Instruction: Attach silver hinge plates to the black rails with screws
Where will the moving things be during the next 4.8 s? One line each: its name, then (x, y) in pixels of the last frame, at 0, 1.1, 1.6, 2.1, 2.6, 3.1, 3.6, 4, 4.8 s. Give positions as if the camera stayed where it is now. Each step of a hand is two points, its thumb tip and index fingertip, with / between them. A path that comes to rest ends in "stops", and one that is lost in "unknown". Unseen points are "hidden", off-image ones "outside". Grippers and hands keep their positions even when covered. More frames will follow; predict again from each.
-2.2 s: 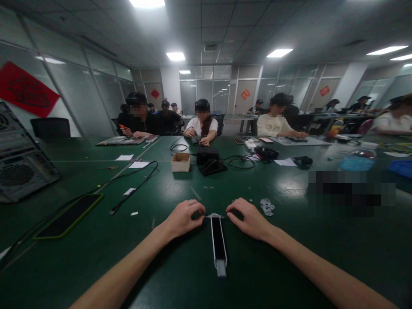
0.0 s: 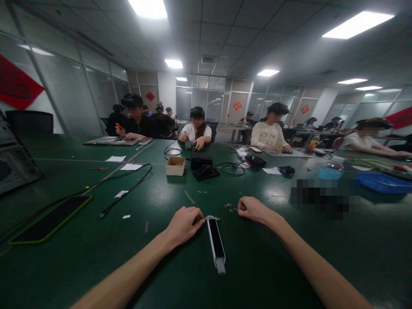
left hand: (203, 221)/(202, 221) (202, 221)/(201, 218) (203, 224)/(203, 219) (212, 227)/(213, 225) (210, 226)/(213, 223) (199, 221)/(202, 219) (200, 222)/(202, 220) (199, 221)/(202, 220) (202, 223)/(205, 222)
right hand: (241, 212)/(240, 213) (236, 218)/(233, 217) (236, 222)/(229, 215) (216, 223)/(219, 218) (215, 224)/(217, 219) (222, 220)/(220, 221) stops

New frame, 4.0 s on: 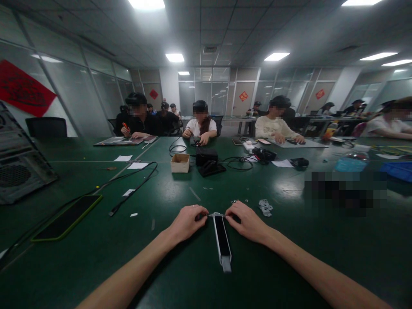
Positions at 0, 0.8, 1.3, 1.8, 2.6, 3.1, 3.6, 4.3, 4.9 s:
left hand: (205, 218)/(208, 216) (208, 220)/(211, 219) (208, 218)/(210, 217) (208, 219)/(211, 212) (209, 219)/(210, 209) (210, 217)/(210, 207) (216, 224)/(220, 224) (204, 217)/(207, 215) (205, 218)/(208, 216)
right hand: (228, 217)/(226, 219) (227, 219)/(225, 220) (248, 199)/(246, 199) (244, 205)/(244, 208) (243, 205)/(245, 207) (241, 207)/(242, 208) (224, 226)/(222, 229) (228, 213)/(228, 213) (228, 218)/(226, 218)

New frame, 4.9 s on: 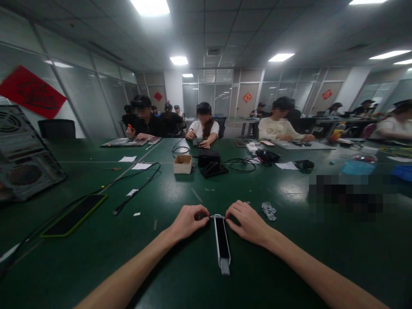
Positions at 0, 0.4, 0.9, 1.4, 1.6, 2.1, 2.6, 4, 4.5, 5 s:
silver hinge plate: (268, 208) (268, 208) (268, 208) (268, 208) (268, 208) (268, 208) (268, 208) (268, 208) (247, 213) (222, 219)
left hand: (207, 219)/(209, 217) (209, 219)/(212, 217) (210, 219)/(210, 216) (209, 219)/(212, 218) (209, 222)/(212, 217) (209, 217)/(211, 214) (218, 227)/(218, 227) (211, 219)/(214, 215) (210, 223)/(214, 213) (219, 222)/(221, 215)
right hand: (229, 220)/(227, 220) (229, 219)/(227, 220) (244, 206)/(241, 206) (241, 210)/(242, 211) (242, 212)/(243, 213) (235, 212)/(231, 213) (225, 226)/(222, 230) (229, 219)/(228, 219) (267, 210)/(265, 212) (232, 225)/(224, 226)

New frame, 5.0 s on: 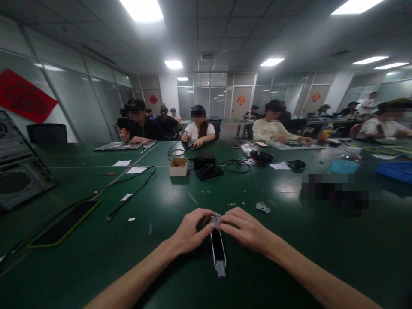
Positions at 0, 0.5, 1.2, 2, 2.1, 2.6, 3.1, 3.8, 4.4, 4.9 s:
silver hinge plate: (216, 221) (196, 211) (202, 220) (203, 223) stops
silver hinge plate: (263, 208) (263, 208) (263, 208) (260, 206) (259, 205) (227, 224) (225, 223) stops
left hand: (213, 224)/(215, 217) (197, 212)/(198, 209) (202, 218)/(202, 216) (202, 223)/(204, 222) stops
right hand: (226, 227)/(218, 228) (227, 217)/(222, 214) (224, 220)/(221, 222) (263, 203)/(263, 203) (262, 201)/(261, 204) (230, 219)/(224, 221) (225, 224)/(220, 219) (245, 203)/(243, 204) (232, 217)/(232, 216) (241, 209)/(240, 210)

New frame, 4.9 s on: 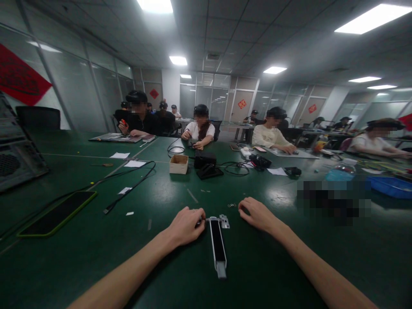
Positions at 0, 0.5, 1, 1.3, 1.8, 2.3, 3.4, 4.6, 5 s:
left hand: (204, 222)/(204, 222) (204, 222)/(205, 221) (204, 222)/(204, 222) (204, 221)/(204, 221) (204, 222)/(204, 222) (204, 222)/(204, 222) (204, 221)/(205, 221) (215, 225)/(216, 224) (217, 225)/(215, 224)
right hand: (241, 210)/(240, 211) (236, 206)/(235, 207) (227, 219)/(221, 218) (228, 220)/(221, 215) (227, 222)/(223, 220) (227, 221)/(224, 221) (229, 214)/(226, 213) (224, 217)/(220, 220) (223, 225)/(216, 227)

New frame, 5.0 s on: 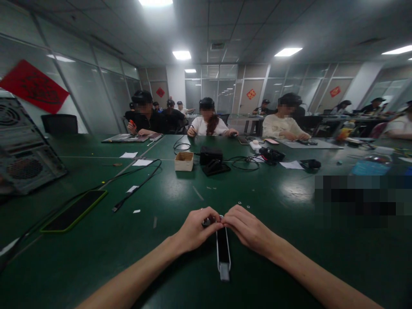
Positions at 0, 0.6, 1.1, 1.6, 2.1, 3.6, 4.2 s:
left hand: (221, 225)/(219, 223) (206, 215)/(211, 214) (205, 217)/(209, 216) (200, 218)/(204, 216) (199, 217)/(198, 215) (208, 221)/(210, 219) (209, 220)/(209, 219)
right hand: (227, 225)/(220, 227) (238, 213)/(232, 210) (237, 218)/(232, 217) (237, 218)/(233, 219) (237, 217)/(233, 218) (232, 221)/(230, 220) (230, 221)/(228, 220)

